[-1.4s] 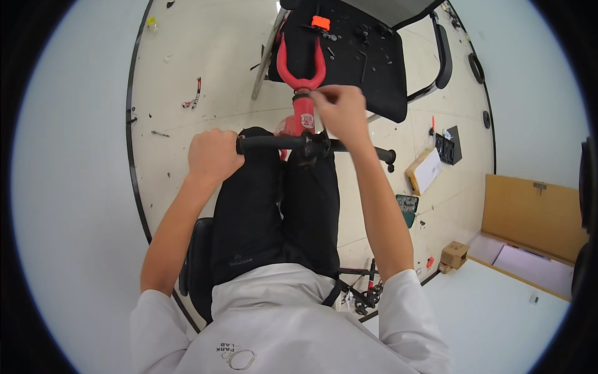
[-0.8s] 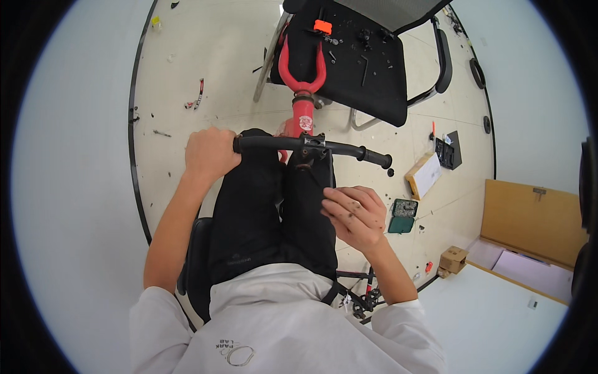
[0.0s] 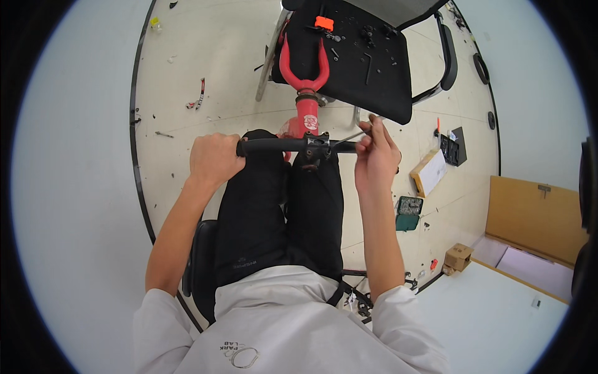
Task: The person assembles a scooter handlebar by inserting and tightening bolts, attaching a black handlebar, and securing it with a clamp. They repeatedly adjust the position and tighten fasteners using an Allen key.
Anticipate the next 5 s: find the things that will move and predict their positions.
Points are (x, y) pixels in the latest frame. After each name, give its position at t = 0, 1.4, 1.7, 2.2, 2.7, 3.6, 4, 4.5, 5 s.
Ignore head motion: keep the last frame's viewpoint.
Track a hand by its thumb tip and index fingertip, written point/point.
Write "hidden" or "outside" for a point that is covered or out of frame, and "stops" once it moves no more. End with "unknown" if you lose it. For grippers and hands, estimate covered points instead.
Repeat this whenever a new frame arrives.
black handlebar on red bike frame: (316, 146) (313, 144) (315, 146) (307, 148) (316, 141) (274, 139) (317, 142) (317, 143) (312, 146)
long black Allen key: (349, 137) (347, 146) (333, 129) (317, 170) (350, 145) (282, 132) (340, 162) (347, 134) (327, 134)
right hand: (379, 118)/(366, 115) (380, 109)/(375, 134) (308, 73)/(308, 87) (256, 227)/(279, 219) (415, 138)/(400, 154) (266, 148)/(277, 129) (319, 191)/(337, 209) (371, 89)/(377, 112) (263, 109)/(278, 115)

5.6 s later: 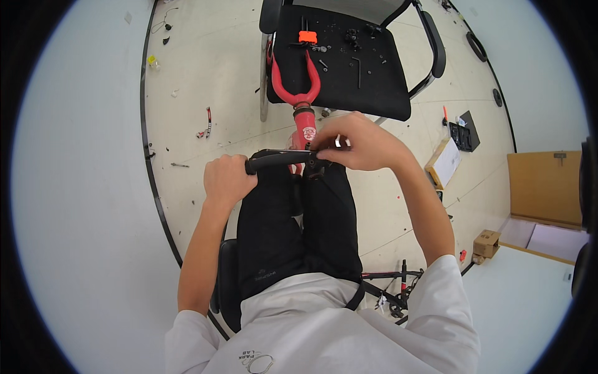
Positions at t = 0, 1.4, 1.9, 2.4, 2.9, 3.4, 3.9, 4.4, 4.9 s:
black handlebar on red bike frame: (310, 156) (305, 156) (300, 158) (319, 153) stops
long black Allen key: (294, 151) (283, 141) (278, 172) (302, 162) (309, 171) (333, 172) (349, 137) (314, 137) (316, 169)
right hand: (319, 156)/(317, 150) (313, 158)/(311, 150) (309, 165)/(305, 159) (263, 194)/(264, 187) (291, 218)/(293, 211) (355, 200)/(348, 186) (364, 131)/(366, 131) (298, 114)/(299, 118) (300, 210)/(298, 204)

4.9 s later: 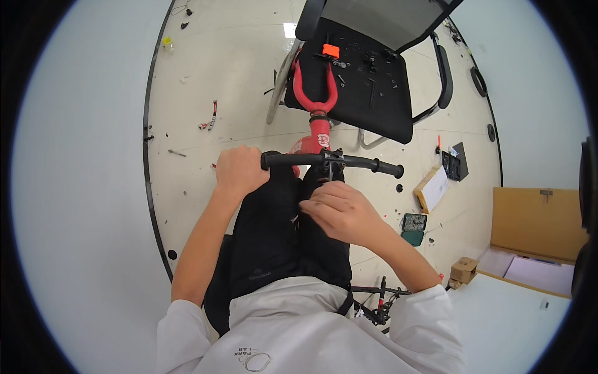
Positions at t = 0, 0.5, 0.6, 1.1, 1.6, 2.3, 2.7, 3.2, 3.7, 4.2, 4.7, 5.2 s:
black handlebar on red bike frame: (330, 160) (331, 159) (330, 161) (329, 160) (313, 158) (283, 163) (326, 162) (325, 160) (326, 162) (325, 161) (326, 161) (318, 161)
long black Allen key: (331, 174) (342, 140) (328, 141) (350, 169) hidden hidden (304, 146) (302, 182) (335, 195) (347, 181) (322, 190) (334, 162)
right hand: (311, 211)/(310, 206) (350, 135)/(355, 129) (330, 127)/(331, 126) (358, 193)/(356, 187) (321, 152)/(322, 138) (307, 181)/(308, 164) (342, 154)/(343, 147) (345, 159)/(345, 152) (341, 182)/(337, 170) (347, 170)/(342, 155) (355, 158)/(363, 122) (332, 164)/(334, 158)

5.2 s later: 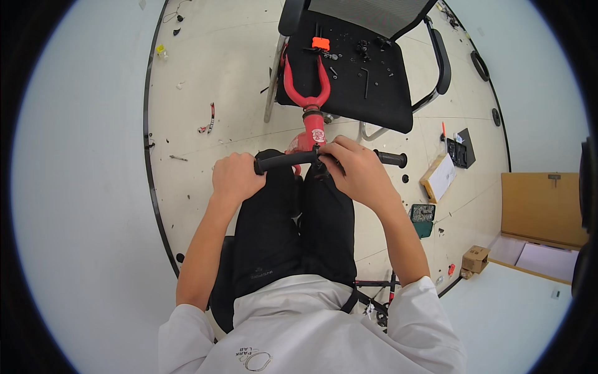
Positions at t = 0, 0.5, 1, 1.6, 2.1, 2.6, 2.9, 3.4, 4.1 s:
black handlebar on red bike frame: (315, 157) (316, 157) (313, 158) (322, 155) (327, 155) (320, 155) (324, 156) (329, 156) (321, 161)
long black Allen key: (328, 158) (332, 157) (329, 155) (336, 159) (339, 159) (332, 162) (347, 158) (356, 127) (334, 128)
left hand: (261, 171)/(252, 169) (262, 171)/(252, 171) (262, 171)/(253, 170) (314, 166)/(313, 157) (318, 163)/(314, 158) (312, 162)/(308, 158) (313, 166)/(309, 162) (321, 153)/(319, 148) (325, 156)/(328, 149)
right hand: (326, 161)/(327, 154) (326, 160)/(327, 155) (322, 160)/(326, 156) (337, 164)/(337, 159) (348, 163)/(348, 160) (342, 163)/(340, 158) (350, 164)/(351, 160) (355, 141)/(352, 143) (331, 143)/(333, 139)

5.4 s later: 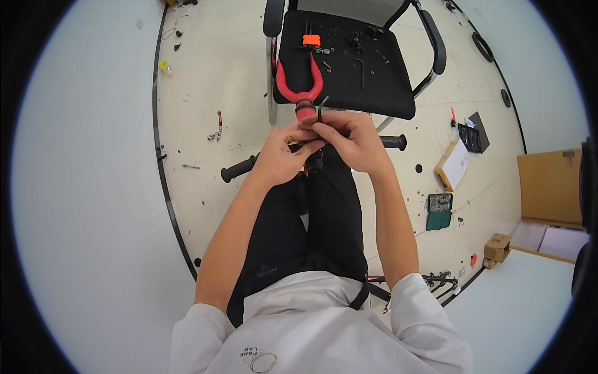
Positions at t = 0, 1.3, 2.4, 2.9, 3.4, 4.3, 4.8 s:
long black Allen key: (320, 113) (321, 115) (326, 113) (385, 137) (381, 163) (323, 108) (319, 108)
small clamp bolt: hidden hidden hidden (314, 132) (319, 71) hidden hidden
left hand: (322, 146)/(323, 137) (321, 144)/(320, 136) (322, 149)/(319, 138) (318, 138)/(313, 131) (321, 75)/(312, 73) (304, 135)/(308, 128) (311, 133)/(313, 130)
right hand: (316, 125)/(308, 122) (318, 128)/(314, 120) (322, 128)/(319, 123) (381, 132)/(376, 131) (379, 158)/(373, 159) (320, 110)/(319, 109) (316, 116)/(315, 111)

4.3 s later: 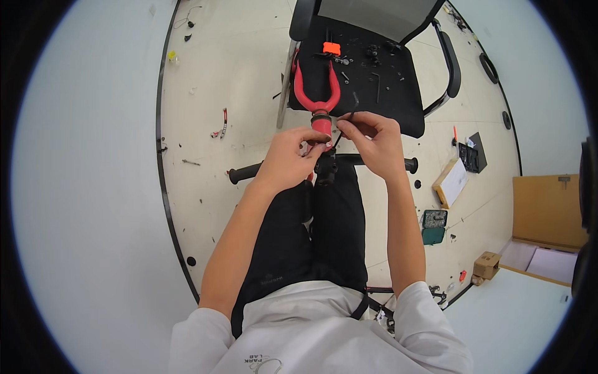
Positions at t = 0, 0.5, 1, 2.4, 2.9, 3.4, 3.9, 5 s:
black handlebar on red bike frame: (326, 162) (328, 162) (328, 161) (326, 161) (326, 161) (328, 164) (329, 162) (312, 162)
long black Allen key: (347, 122) (343, 121) (339, 122) (338, 116) (335, 122) (346, 122) (396, 166) (377, 184)
left hand: (323, 146)/(327, 139) (329, 145)/(331, 141) (333, 139)/(336, 136) (335, 144)/(335, 139) (334, 145)/(335, 139) (336, 152)/(334, 147) (335, 150)/(332, 144) (293, 149)/(291, 143)
right hand: (343, 123)/(342, 121) (339, 129)/(338, 124) (337, 132)/(336, 120) (330, 129)/(329, 120) (329, 126)/(325, 116) (349, 115)/(340, 108) (399, 161)/(392, 152) (370, 183)/(362, 178)

